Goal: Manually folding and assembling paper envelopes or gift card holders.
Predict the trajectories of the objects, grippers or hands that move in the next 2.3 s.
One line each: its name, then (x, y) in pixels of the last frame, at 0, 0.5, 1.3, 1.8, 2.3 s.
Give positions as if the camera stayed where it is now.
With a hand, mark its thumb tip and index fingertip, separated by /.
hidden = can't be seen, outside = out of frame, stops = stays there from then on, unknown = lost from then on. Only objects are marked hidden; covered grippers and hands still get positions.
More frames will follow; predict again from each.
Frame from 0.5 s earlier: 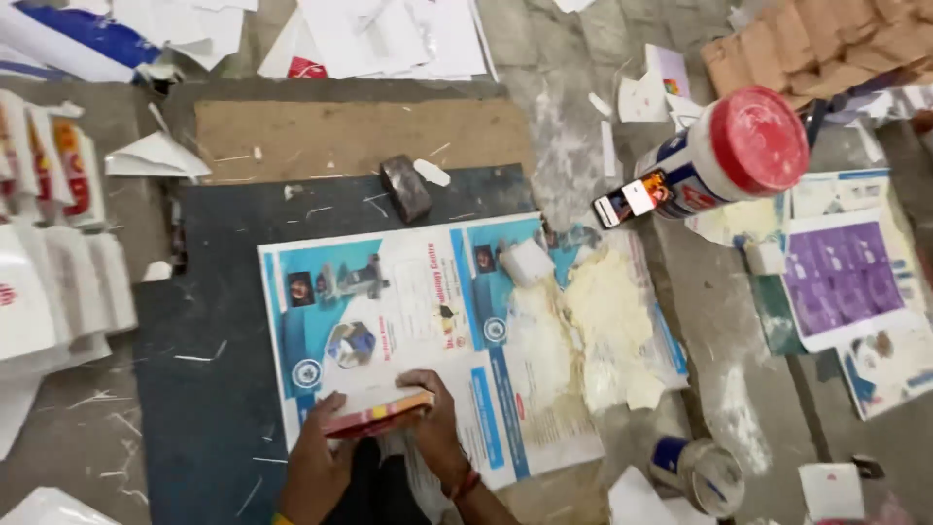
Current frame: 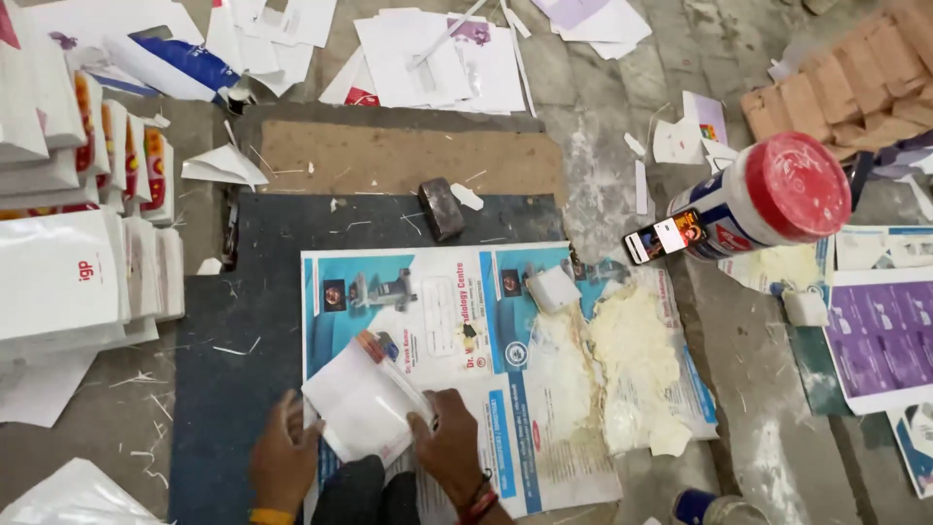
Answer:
stack of white paper envelopes: (364, 403) (368, 376) (349, 403) (340, 314) (366, 435)
left hand: (341, 421)/(321, 397) (425, 436)/(409, 369) (418, 434)/(416, 386) unknown
right hand: (414, 411)/(427, 388) (425, 396)/(433, 383) (429, 404)/(427, 361) (388, 323)/(397, 286) (355, 353)/(361, 307)

